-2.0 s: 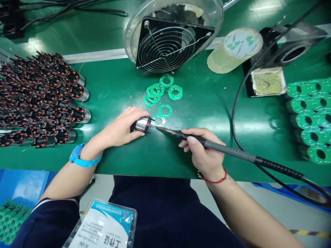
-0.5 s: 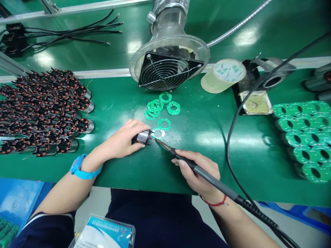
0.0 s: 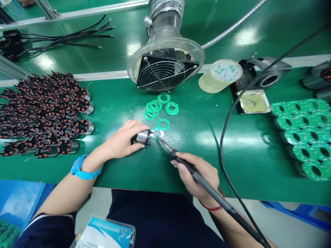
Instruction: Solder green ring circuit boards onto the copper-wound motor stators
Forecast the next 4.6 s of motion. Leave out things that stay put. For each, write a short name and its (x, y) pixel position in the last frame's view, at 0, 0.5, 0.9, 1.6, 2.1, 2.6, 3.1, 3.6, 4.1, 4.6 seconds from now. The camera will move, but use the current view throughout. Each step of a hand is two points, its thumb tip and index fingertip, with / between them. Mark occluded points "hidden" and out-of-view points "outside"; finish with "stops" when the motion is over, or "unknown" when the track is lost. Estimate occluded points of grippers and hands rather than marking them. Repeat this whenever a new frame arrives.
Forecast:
soldering iron: (197, 177) (200, 167) (198, 172) (199, 167) (201, 169) (203, 173) (206, 183) (178, 164) (182, 157) (175, 144)
copper-wound motor stator: (143, 137) (142, 137) (143, 136) (144, 137) (144, 137) (144, 137) (144, 137) (143, 138) (145, 135) (149, 140)
left hand: (144, 144)/(151, 132) (144, 144)/(152, 131) (144, 144)/(151, 130) (145, 145)/(151, 130) (145, 144)/(152, 130) (145, 144)/(152, 130) (145, 144)/(152, 130) (148, 147)/(153, 131) (153, 147)/(149, 132) (150, 150)/(155, 135)
right hand: (177, 162)/(174, 155) (181, 154)/(179, 138) (178, 159)/(173, 155) (176, 155)/(173, 149) (178, 156)/(175, 152) (181, 159)/(178, 155) (182, 165)/(179, 155) (168, 153)/(160, 142) (163, 146)/(166, 134) (156, 142)/(163, 125)

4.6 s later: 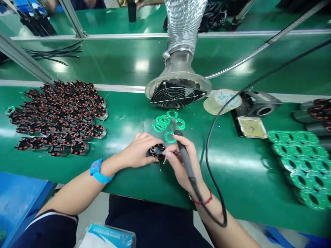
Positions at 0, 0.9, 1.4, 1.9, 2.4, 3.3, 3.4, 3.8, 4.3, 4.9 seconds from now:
soldering iron: (185, 157) (180, 165) (192, 153) (179, 152) (185, 155) (174, 151) (174, 149) (178, 161) (211, 172) (210, 174)
copper-wound motor stator: (158, 151) (159, 152) (167, 151) (163, 147) (166, 151) (160, 149) stops
green ring circuit board: (168, 151) (170, 159) (179, 151) (168, 146) (167, 148) (162, 146) stops
left hand: (158, 160)/(163, 147) (152, 154)/(146, 158) (154, 148)/(156, 149) (158, 148)/(164, 140) (168, 153)/(174, 145) (149, 149)/(149, 151) (150, 148)/(151, 150) (159, 146)/(156, 148) (153, 143)/(155, 148) (152, 143)/(154, 149)
right hand: (167, 153)/(175, 139) (161, 166)/(168, 145) (171, 154)/(176, 138) (161, 150)/(166, 137) (174, 152)/(176, 137) (160, 152)/(159, 139) (157, 152)/(160, 138) (164, 155)/(160, 143) (190, 166)/(180, 150) (192, 167)/(184, 158)

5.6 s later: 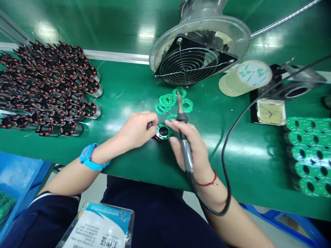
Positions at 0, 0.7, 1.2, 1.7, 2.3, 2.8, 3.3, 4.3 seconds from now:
soldering iron: (185, 145) (182, 140) (192, 151) (216, 161) (166, 139) (169, 142) (183, 148) (180, 144)
green ring circuit board: (164, 132) (164, 130) (163, 130) (164, 130) (158, 129) (159, 133) (161, 131) (161, 129)
left hand: (152, 127)/(154, 131) (159, 129)/(158, 130) (156, 125)/(155, 127) (154, 124)/(153, 127) (155, 122)/(151, 122) (158, 126)/(154, 129) (156, 129)/(153, 129) (152, 125)/(152, 124)
right hand: (169, 139)/(170, 121) (162, 138)/(170, 120) (173, 140)/(177, 124) (194, 153)/(185, 142) (158, 138)/(154, 119) (156, 140)/(158, 121) (164, 144)/(169, 125) (165, 139)/(169, 122)

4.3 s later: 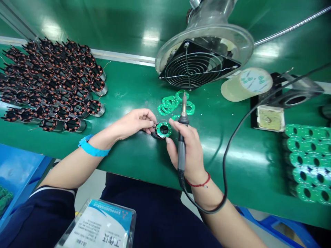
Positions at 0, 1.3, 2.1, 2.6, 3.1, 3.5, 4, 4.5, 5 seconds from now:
soldering iron: (182, 145) (181, 148) (207, 161) (204, 162) (178, 141) (176, 141) (174, 138) (170, 135) (210, 136)
copper-wound motor stator: (161, 132) (154, 134) (155, 133) (154, 134) (154, 133) (157, 132) (158, 131) (160, 134) (167, 136)
green ring circuit board: (163, 130) (156, 131) (157, 131) (156, 131) (156, 131) (158, 130) (160, 129) (164, 133) (172, 134)
left hand: (154, 125)/(155, 124) (150, 123)/(148, 122) (152, 125)/(149, 124) (152, 125)/(149, 123) (151, 124)/(150, 123) (157, 139)/(163, 124) (158, 135)/(165, 116) (159, 132)/(162, 116) (159, 136)/(165, 115)
right hand: (167, 139)/(172, 122) (168, 140)/(170, 126) (184, 152)/(182, 140) (180, 152)/(179, 140) (158, 138)/(167, 121) (159, 136)/(165, 123) (159, 135)/(167, 121) (160, 128)/(164, 117) (199, 124)/(204, 108)

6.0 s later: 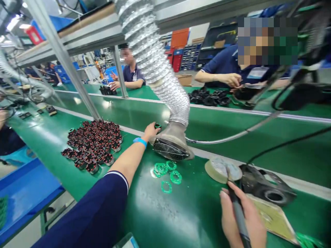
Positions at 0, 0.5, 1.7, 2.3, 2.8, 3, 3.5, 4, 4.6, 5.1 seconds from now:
soldering iron: (238, 210) (236, 224) (191, 239) (211, 236) (209, 235) (207, 239) (202, 237) (183, 214) (169, 214) (176, 203)
copper-wound motor stator: (157, 128) (141, 136) stops
green ring circuit board: (157, 125) (141, 133) stops
copper-wound motor stator: hidden (105, 158) (150, 189) (156, 184) (156, 184) (156, 184) (156, 185) (153, 191) (155, 199) (156, 194)
green ring circuit board: (166, 187) (166, 187) (166, 187) (166, 187) (166, 187) (166, 187) (166, 187) (171, 193) (166, 207) (170, 197)
left hand: (162, 128)/(159, 124) (113, 160)/(109, 158) (150, 198)/(158, 185) (158, 193)/(163, 177) (158, 192)/(162, 176) (157, 193)/(162, 177) (157, 192)/(162, 178) (155, 203)/(159, 188) (153, 191)/(150, 195) (151, 192)/(150, 194)
right hand: (221, 192)/(225, 184) (212, 194)/(219, 181) (176, 210)/(175, 196) (186, 210)/(183, 204) (186, 211)/(183, 204) (182, 212)/(181, 205) (181, 214)/(181, 203) (168, 196)/(176, 188) (153, 209)/(164, 192) (159, 199)/(168, 181)

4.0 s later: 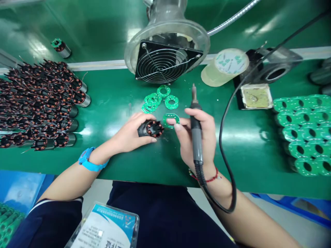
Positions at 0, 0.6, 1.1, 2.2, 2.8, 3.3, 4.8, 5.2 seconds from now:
soldering iron: (197, 134) (174, 139) (181, 127) (181, 134) (176, 133) (167, 132) (197, 149) (169, 135)
copper-wound motor stator: (151, 129) (155, 134) (155, 130) (157, 131) (155, 129) (153, 130) (150, 128) (151, 127)
green ring circuit board: (171, 121) (168, 134) (171, 124) (157, 128) (157, 125) (157, 127) (154, 124) (154, 124)
left hand: (157, 138)/(157, 122) (152, 129)/(148, 133) (149, 130)/(148, 132) (158, 134)/(166, 125) (155, 138)/(154, 120) (149, 128)/(147, 122) (140, 118)/(141, 120) (140, 119)/(141, 121)
right hand: (173, 126)/(181, 112) (155, 143)/(164, 123) (160, 132)/(167, 109) (165, 133)/(173, 116) (162, 135)/(161, 116) (149, 135)/(153, 115) (169, 141)/(169, 130) (154, 133)/(154, 114)

